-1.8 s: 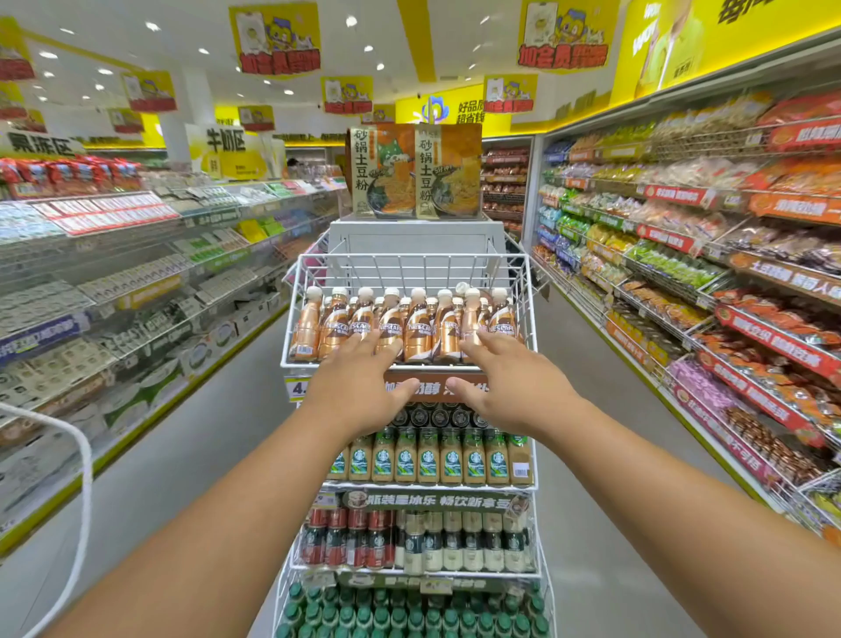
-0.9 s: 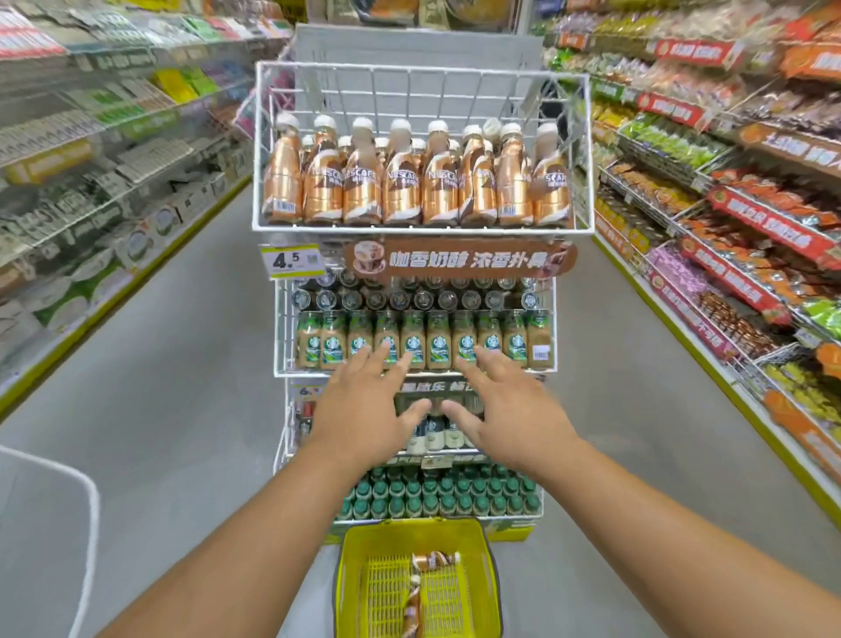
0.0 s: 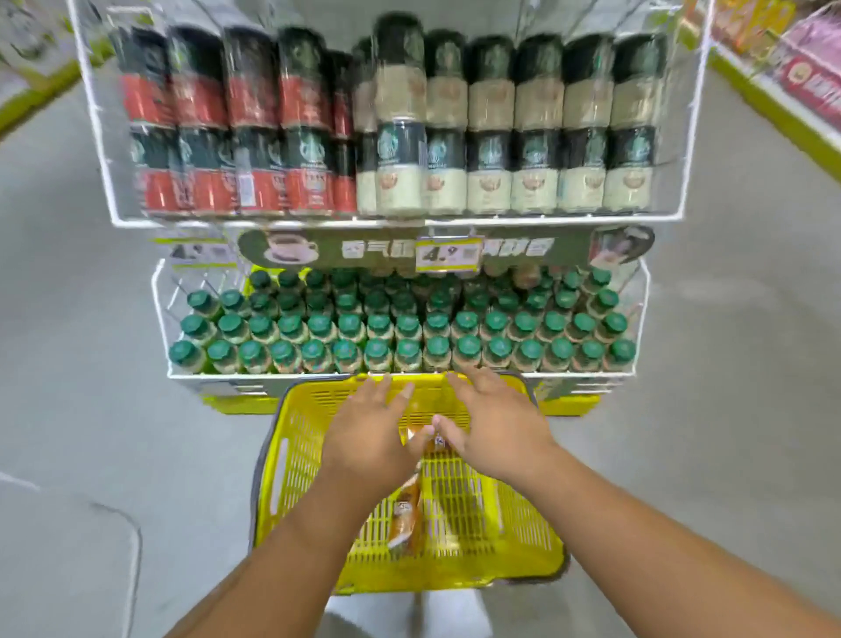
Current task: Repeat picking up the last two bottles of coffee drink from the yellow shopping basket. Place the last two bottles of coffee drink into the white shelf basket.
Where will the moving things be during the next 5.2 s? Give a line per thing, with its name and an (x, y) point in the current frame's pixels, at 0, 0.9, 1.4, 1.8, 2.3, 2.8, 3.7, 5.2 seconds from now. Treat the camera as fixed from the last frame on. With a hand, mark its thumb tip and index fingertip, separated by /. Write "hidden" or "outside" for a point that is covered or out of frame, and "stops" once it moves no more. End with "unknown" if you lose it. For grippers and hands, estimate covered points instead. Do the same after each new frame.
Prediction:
brown Nescafe coffee bottle: (405, 514) (410, 499) (408, 503) (402, 496) (401, 455) (392, 419) hidden hidden
brown Nescafe coffee bottle: (431, 438) (432, 429) (435, 432) (439, 444) (437, 457) (439, 448) hidden hidden
left hand: (433, 424)/(410, 379) (425, 485)/(404, 454) (423, 508)/(407, 498) (414, 504)/(398, 496) (415, 467)/(396, 448) (410, 429)/(385, 407) unknown
right hand: (434, 412)/(450, 363) (440, 438)/(456, 433) (433, 425)/(440, 440) (434, 437)/(444, 443) (431, 453)/(443, 436) (435, 425)/(453, 398) unknown

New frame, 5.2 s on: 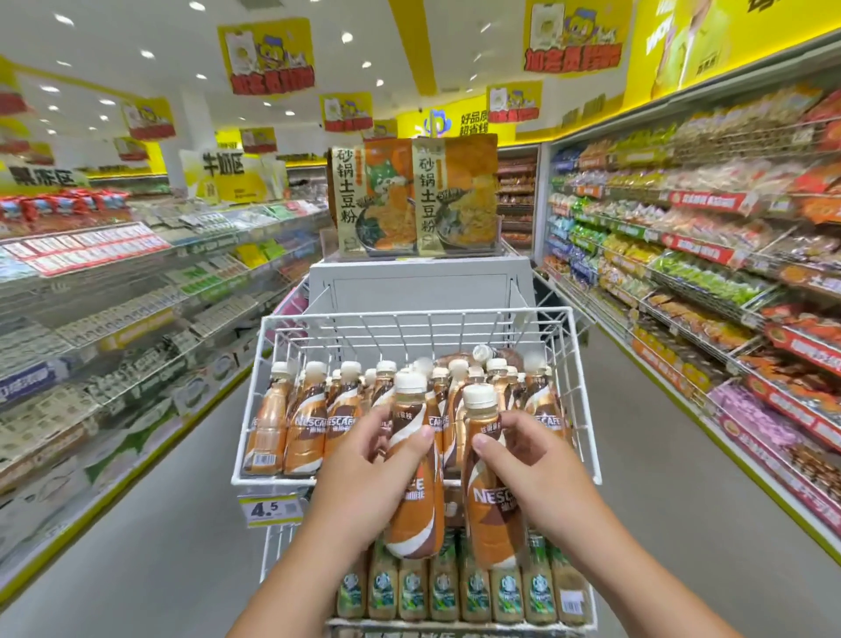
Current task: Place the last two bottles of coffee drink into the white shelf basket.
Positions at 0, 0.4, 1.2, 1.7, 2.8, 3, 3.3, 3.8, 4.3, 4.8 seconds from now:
brown Nescafe coffee bottle: (413, 466) (393, 367) (339, 336) (350, 343) (357, 355) (360, 350) (355, 354) hidden hidden hidden
brown Nescafe coffee bottle: (490, 478) (455, 385) (385, 334) (384, 344) (385, 355) (385, 354) (380, 350) stops
left hand: (431, 424)/(408, 404) (412, 343)/(400, 329) (347, 348)/(350, 323) (347, 354)/(354, 342) (362, 348)/(378, 337) (369, 345)/(381, 328) (373, 354)/(388, 337) (371, 351)/(388, 338) (368, 346)/(389, 341) (365, 344)/(387, 339)
right hand: (476, 436)/(485, 424) (445, 355)/(453, 351) (389, 347)/(384, 321) (387, 355)/(384, 339) (391, 357)/(383, 346) (387, 359)/(380, 345) (404, 353)/(402, 336) (474, 360)/(470, 364) (524, 349)/(521, 343) (443, 341)/(448, 337)

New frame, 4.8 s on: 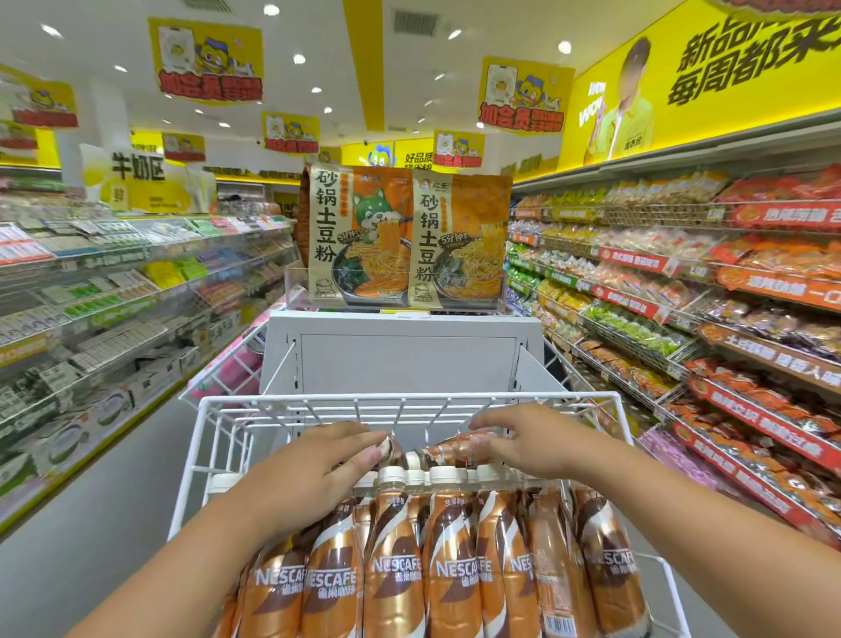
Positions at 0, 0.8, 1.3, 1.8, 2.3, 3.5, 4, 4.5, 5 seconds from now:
brown Nescafe coffee bottle: hidden hidden hidden hidden hidden (351, 441) (455, 452) (459, 457) (478, 462)
brown Nescafe coffee bottle: (384, 451) (380, 449) (381, 450) (391, 452) (383, 452) (414, 442) (503, 445) (498, 450) (515, 458)
brown Nescafe coffee bottle: (457, 450) (425, 452) (474, 445) (522, 446) (522, 446) (552, 447) hidden hidden hidden
left hand: (375, 451)/(393, 431) (377, 445)/(394, 426) (381, 446)/(403, 434) (383, 444)/(407, 458) (373, 450)/(394, 434) (364, 441)/(360, 434) (462, 442)/(456, 443) (471, 454)/(470, 442) (489, 472)/(465, 422)
right hand: (471, 436)/(468, 423) (429, 461)/(413, 445) (483, 458)/(458, 444) (562, 449)/(550, 453) (545, 448)/(531, 429) (429, 441)/(453, 444) (509, 451)/(534, 455) (509, 458)/(514, 454) (517, 484)/(508, 441)

